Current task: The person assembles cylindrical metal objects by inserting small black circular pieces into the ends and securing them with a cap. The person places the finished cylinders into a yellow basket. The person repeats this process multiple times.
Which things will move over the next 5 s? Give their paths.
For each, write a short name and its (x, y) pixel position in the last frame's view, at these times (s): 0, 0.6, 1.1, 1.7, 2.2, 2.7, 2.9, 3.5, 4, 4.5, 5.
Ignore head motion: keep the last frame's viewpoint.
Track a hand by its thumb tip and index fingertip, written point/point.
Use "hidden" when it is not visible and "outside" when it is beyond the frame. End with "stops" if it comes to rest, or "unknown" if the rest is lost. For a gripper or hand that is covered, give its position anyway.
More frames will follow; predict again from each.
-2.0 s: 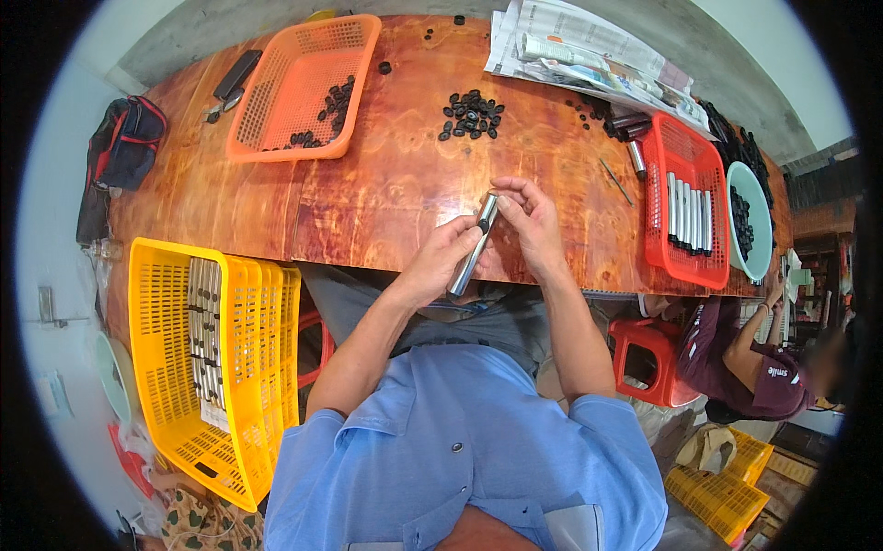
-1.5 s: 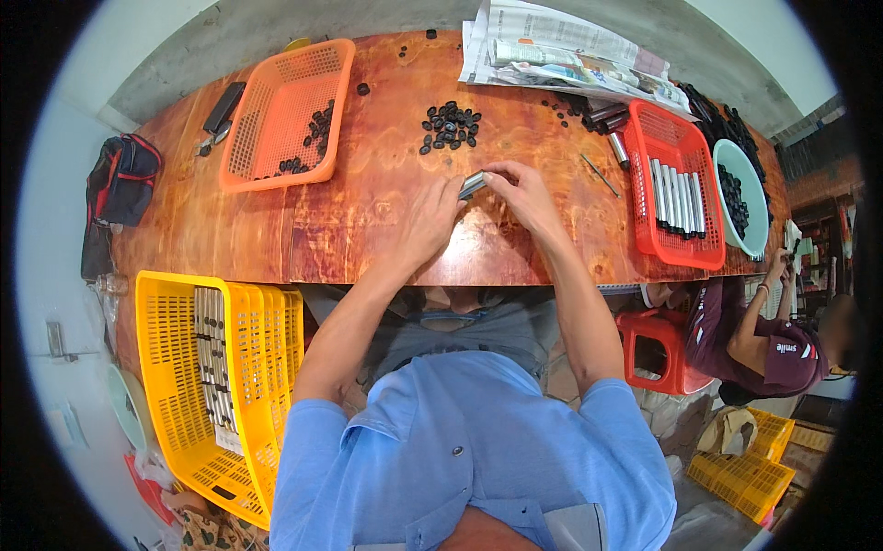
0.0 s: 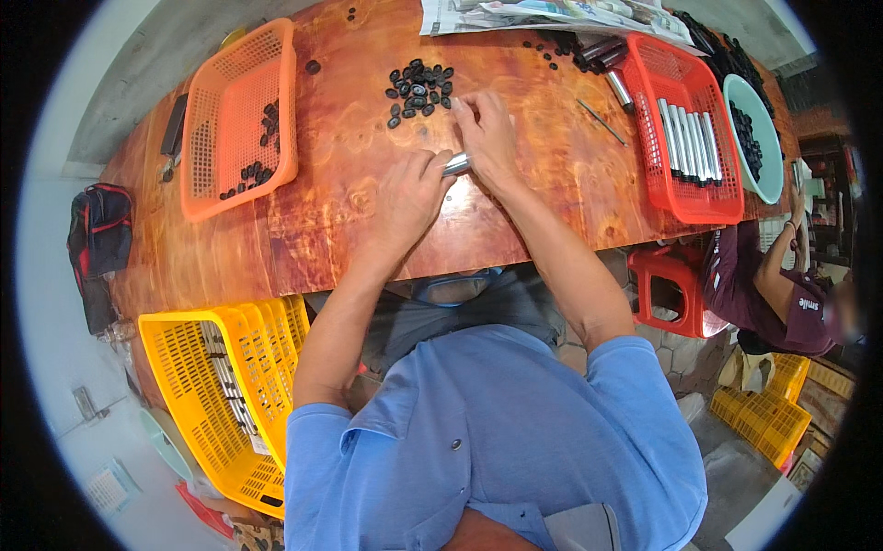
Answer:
silver metal cylinder: (432, 174) (440, 203) (445, 212) (432, 213) (423, 200) (425, 192) (426, 194) (427, 204) (426, 213) (434, 225) (455, 223)
black oval button: hidden (440, 183) (445, 193) (425, 189) (414, 178) (422, 171) (422, 173) (427, 188) hidden hidden hidden
left hand: (451, 180)/(449, 154) (429, 168)/(459, 175) (434, 174)/(463, 188) (414, 176)/(449, 181) (399, 171)/(426, 168) (406, 178)/(412, 159) (407, 179)/(412, 161) (410, 188)/(416, 171) (407, 193)/(419, 177) (417, 189)/(443, 196) (452, 193)/(469, 207)
right hand: (458, 105)/(465, 106) (478, 95)/(473, 106) (470, 102)/(468, 109) (465, 104)/(465, 112) (462, 109)/(461, 114) (431, 178)/(431, 163) (434, 178)/(432, 164) (435, 188)/(434, 174) (435, 199)/(432, 188) (450, 187)/(449, 174) (457, 171)/(451, 156)

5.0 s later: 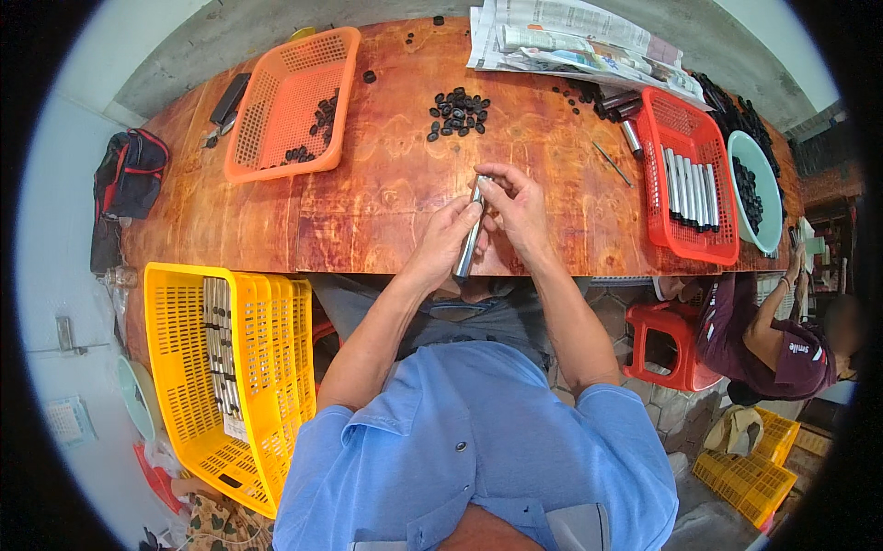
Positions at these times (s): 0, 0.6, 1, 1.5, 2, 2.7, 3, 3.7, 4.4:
silver metal cylinder: (472, 230) (466, 186) (465, 188) (464, 190) (465, 195) (465, 199) (464, 195) (444, 198) (459, 202)
left hand: (474, 203)/(486, 219) (482, 193)/(484, 169) (485, 196)/(487, 174) (486, 199)/(489, 178) (484, 203)/(486, 183) (479, 202)/(484, 189) (485, 198)/(485, 183) (442, 162)/(460, 173) (454, 163)/(480, 182)
right hand: (481, 183)/(477, 172) (506, 166)/(502, 157) (507, 179)/(501, 172) (505, 180)/(505, 178) (497, 147)/(509, 139) (497, 152)/(511, 132) (493, 144)/(508, 130) (509, 135)/(514, 134) (506, 134)/(512, 134)

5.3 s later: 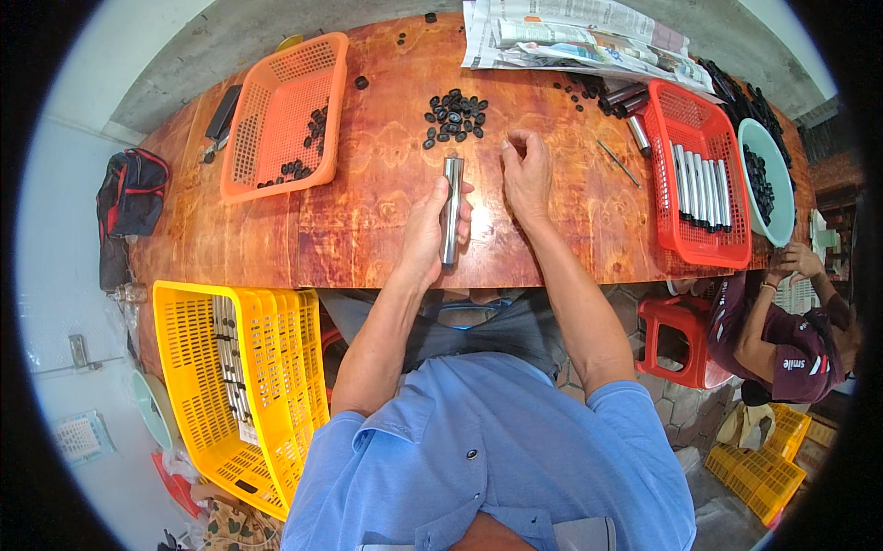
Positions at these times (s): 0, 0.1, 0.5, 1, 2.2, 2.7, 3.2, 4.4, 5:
black oval button: hidden hidden hidden (451, 190) (463, 183) (489, 163) hidden hidden hidden
black oval button: hidden hidden hidden hidden hidden hidden (485, 118) (510, 162) (452, 189)
left hand: (438, 177)/(470, 190) (439, 177)/(469, 190) (438, 177)/(471, 191) (436, 180)/(467, 187) (458, 197)/(452, 176) (439, 190)/(451, 181) (443, 191)/(452, 179) stops
right hand: (506, 142)/(514, 137) (506, 143)/(513, 137) (509, 147)/(512, 139) (511, 148)/(512, 139) (464, 186)/(461, 183) (499, 164)/(495, 151) (497, 122)/(487, 108) (506, 165)/(506, 153) (463, 195)/(465, 179)

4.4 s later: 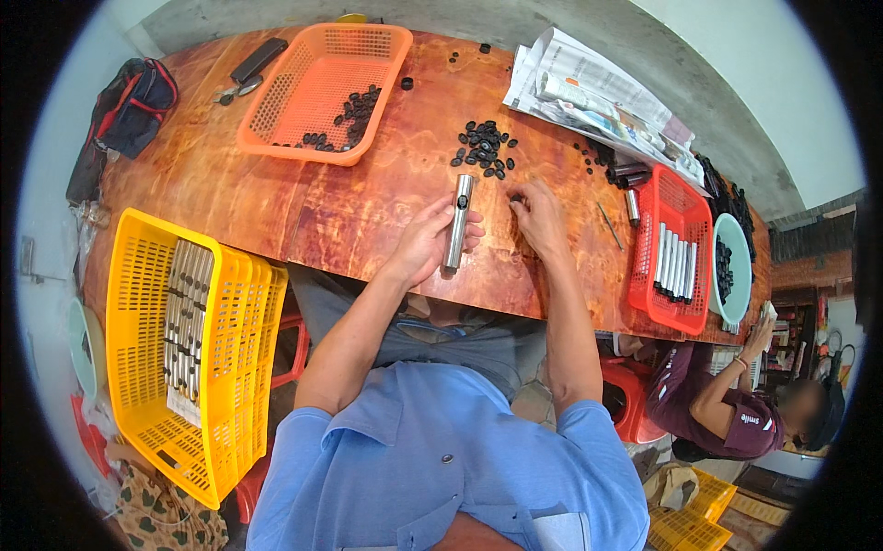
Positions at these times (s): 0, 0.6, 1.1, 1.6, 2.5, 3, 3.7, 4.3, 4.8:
silver metal cylinder: (458, 223) (458, 226) (455, 234) (467, 270) (467, 276) (472, 273) (476, 213) (473, 223) (479, 224)
black oval button: (517, 200) (470, 209) hidden hidden hidden hidden hidden hidden hidden
left hand: (448, 205)/(465, 196) (453, 208)/(469, 196) (452, 210)/(466, 209) (475, 239)/(484, 263) (473, 242)/(482, 264) (483, 250)/(486, 267) (487, 228)/(498, 207) (488, 235)/(496, 213) (489, 235)/(497, 219)
right hand: (514, 202)/(516, 191) (477, 217)/(484, 203) (468, 227)/(472, 213) (482, 233)/(481, 222) (480, 238)/(481, 229) (491, 238)/(489, 224) (515, 213)/(512, 207) (516, 228)/(514, 218) (517, 210)/(520, 205)

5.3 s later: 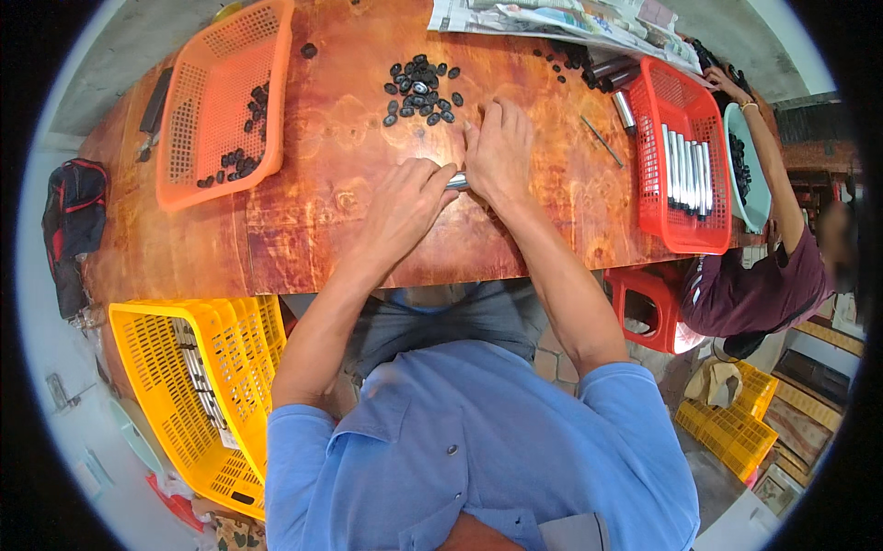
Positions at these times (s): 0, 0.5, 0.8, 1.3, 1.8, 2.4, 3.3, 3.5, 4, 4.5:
silver metal cylinder: (436, 185) (435, 191) (436, 179) (434, 183) (417, 175) (402, 183) (414, 187) stops
thin metal tool: (602, 141) (602, 141) (602, 141) (602, 141) (602, 141) (602, 141) (589, 138) (554, 139) (454, 169) (456, 172)
left hand: (451, 198)/(451, 170) (450, 202)/(453, 173) (454, 194)/(454, 169) (452, 190)/(451, 168) (411, 154)/(426, 155) (386, 164)/(406, 157) (395, 167)/(415, 163) (396, 167)/(417, 163) (405, 169)/(424, 162) (406, 169)/(420, 162)
right hand: (467, 127)/(487, 106) (467, 133)/(485, 107) (464, 126)/(485, 102) (463, 125)/(483, 96) (483, 107)/(488, 100) (447, 155)/(448, 150) (592, 136)/(599, 125) (557, 137)/(547, 122) (466, 156)/(449, 155) (462, 165)/(450, 164)

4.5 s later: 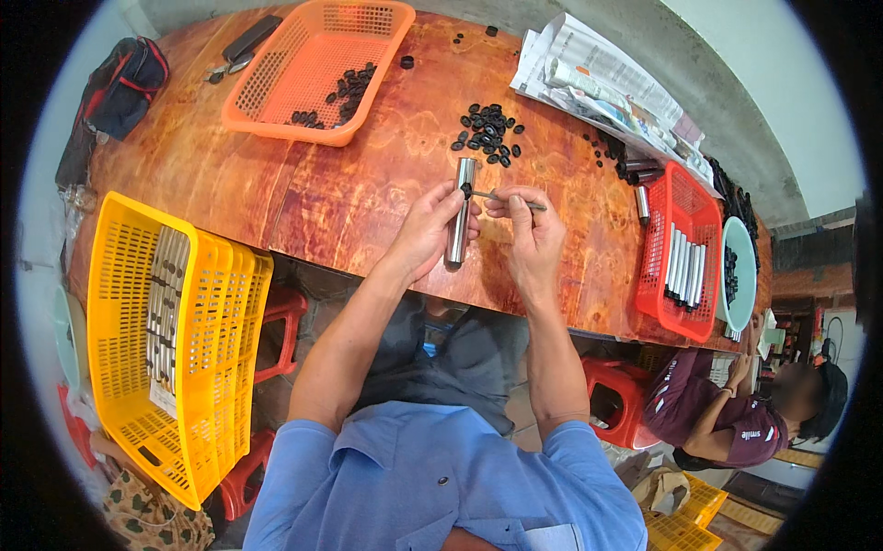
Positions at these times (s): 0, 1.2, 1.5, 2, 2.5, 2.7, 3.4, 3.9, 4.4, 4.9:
thin metal tool: (508, 200) (607, 215) stops
black oval button: (494, 197) (494, 197) (494, 195) (476, 192) hidden hidden hidden hidden hidden (470, 197)
left hand: (457, 190)/(469, 190) (451, 191)/(464, 189) (457, 194)/(468, 187) (461, 194)/(473, 179) (455, 189)/(469, 191) (451, 191)/(467, 202) (471, 188)/(482, 207) (467, 188)/(487, 204) (461, 180)/(474, 199) (464, 191)/(477, 198)
right hand: (513, 197)/(501, 194) (540, 214)/(540, 197) (498, 202)/(499, 189) (482, 203)/(485, 186) (470, 211)/(473, 192) (474, 209)/(475, 190) (512, 166)/(509, 161) stops

